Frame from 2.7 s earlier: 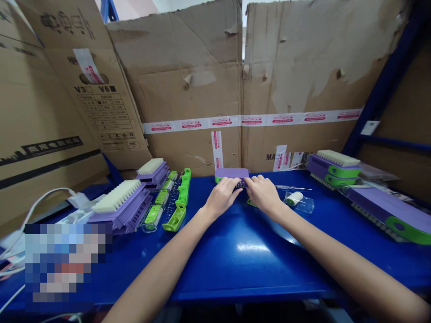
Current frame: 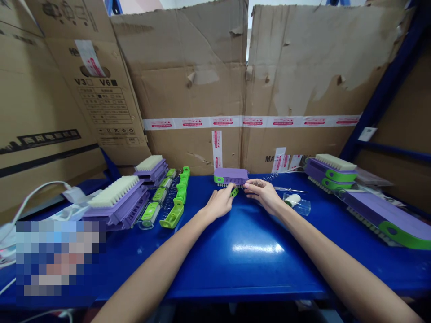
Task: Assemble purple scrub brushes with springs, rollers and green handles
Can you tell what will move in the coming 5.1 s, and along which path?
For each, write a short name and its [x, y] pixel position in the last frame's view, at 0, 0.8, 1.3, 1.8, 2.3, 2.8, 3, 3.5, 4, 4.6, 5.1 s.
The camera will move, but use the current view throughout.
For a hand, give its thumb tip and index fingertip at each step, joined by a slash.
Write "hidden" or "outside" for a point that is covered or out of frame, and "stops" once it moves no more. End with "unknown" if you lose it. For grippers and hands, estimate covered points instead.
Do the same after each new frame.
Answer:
metal coil spring: [263, 182] [261, 181] [259, 184] [256, 189] [256, 196] [253, 195] [253, 196] [250, 194] [248, 199] [236, 176] [233, 170]
green plastic insert: [234, 191] [234, 183] [233, 183] [234, 185] [235, 191] [235, 193] [235, 196] [235, 195] [236, 195] [228, 187] [225, 189]
left hand: [232, 198]/[238, 189] [244, 189]/[241, 192] [238, 187]/[237, 185] [234, 187]/[236, 178] [236, 190]/[241, 182] [234, 192]/[241, 183] [236, 194]/[242, 186] [239, 197]/[243, 187] [242, 198]/[244, 187] [232, 190]/[230, 179] [234, 191]/[228, 181]
right hand: [245, 185]/[247, 183] [246, 183]/[246, 184] [242, 184]/[245, 184] [237, 192]/[237, 184] [238, 194]/[235, 186] [237, 196]/[234, 186] [237, 198]/[234, 191] [235, 196]/[235, 190] [234, 196]/[236, 190] [248, 188]/[243, 181] [283, 200]/[278, 191]

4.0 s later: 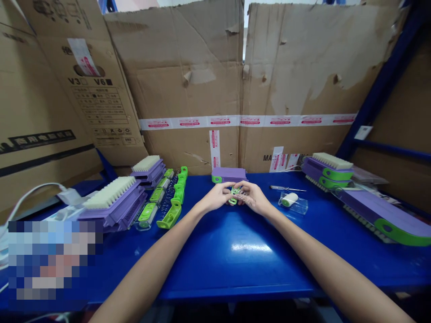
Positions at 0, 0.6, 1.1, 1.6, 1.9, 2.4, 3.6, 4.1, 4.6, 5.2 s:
purple scrub brush body: [229, 174] [229, 174] [229, 174] [229, 174] [229, 174] [226, 181] [237, 184] [229, 186] stops
metal coil spring: [246, 198] [234, 176] [231, 170] [226, 169] [232, 170] hidden hidden hidden hidden hidden
green plastic insert: [234, 195] [226, 187] [223, 189] [233, 190] [245, 184] hidden [253, 178] [238, 191] [236, 186] [229, 192]
left hand: [240, 197]/[242, 187] [230, 190]/[228, 179] [232, 190]/[226, 180] [235, 184]/[240, 188] [240, 188]/[245, 192] [230, 192]/[225, 174] [237, 194]/[232, 178] [230, 192]/[231, 176] [232, 191]/[226, 173] [230, 191]/[227, 174]
right hand: [232, 196]/[234, 190] [246, 188]/[241, 181] [281, 199]/[276, 191] [237, 198]/[233, 178] [245, 185]/[241, 176] unknown

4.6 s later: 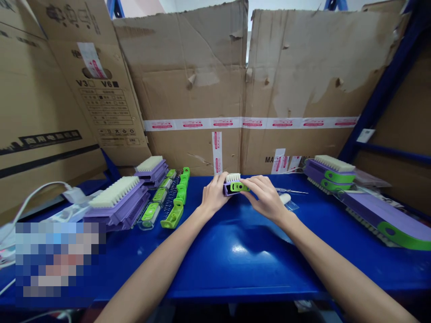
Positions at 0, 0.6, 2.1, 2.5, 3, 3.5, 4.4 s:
green plastic insert: [238, 188] [231, 193] [230, 190] stops
clear plastic cover: [291, 206] [291, 206] [291, 206] [291, 206] hidden hidden [272, 205]
right hand: [244, 191]/[238, 181] [238, 195]/[232, 190] [239, 196]/[230, 184] [238, 200]/[228, 191] [268, 174]/[254, 176] [260, 174]/[250, 174] [270, 199]/[273, 193]

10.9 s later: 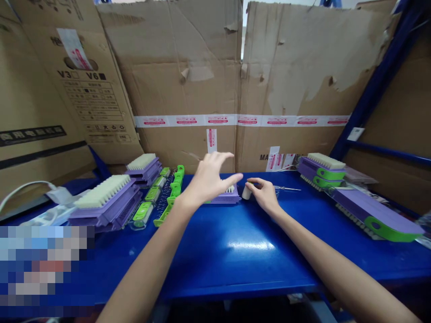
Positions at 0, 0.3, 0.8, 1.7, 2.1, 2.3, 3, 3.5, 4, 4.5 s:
purple scrub brush body: [224, 196] [223, 192] [223, 186] stops
left hand: [238, 179]/[232, 159] [229, 198]/[229, 177] [230, 194]/[234, 181] [231, 192]/[231, 178] [229, 193]/[231, 179] [230, 194]/[232, 180] [228, 190]/[231, 180] [227, 190]/[231, 180] [229, 190]/[233, 180] [228, 186]/[235, 176]
right hand: [246, 183]/[245, 181] [243, 190]/[240, 182] [243, 185]/[245, 175] [246, 179]/[251, 172] [243, 183]/[248, 171] [243, 186]/[246, 170] [244, 179]/[236, 182] stops

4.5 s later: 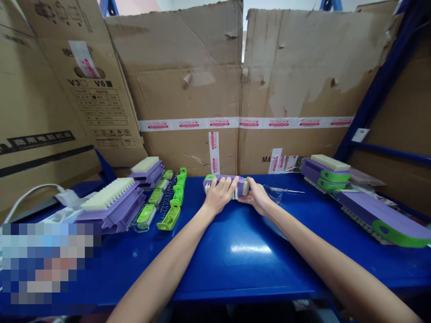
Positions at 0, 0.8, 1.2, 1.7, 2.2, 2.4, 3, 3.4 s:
white roller in green holder: [245, 188] [235, 179] [236, 179] [243, 189] stops
clear plastic cover: [275, 195] [275, 195] [260, 196] [248, 193] stops
left hand: [231, 188]/[238, 178] [223, 190]/[225, 171] [225, 191]/[226, 171] [227, 197]/[234, 179] [228, 198]/[234, 179] [227, 198]/[235, 180] [228, 194]/[223, 176] [229, 197]/[222, 177]
right hand: [246, 178]/[241, 182] [265, 172]/[264, 172] [260, 196]/[262, 180] [243, 185]/[252, 169] [240, 186]/[247, 168] [241, 188]/[246, 169] [247, 186]/[250, 174] [239, 199]/[243, 178]

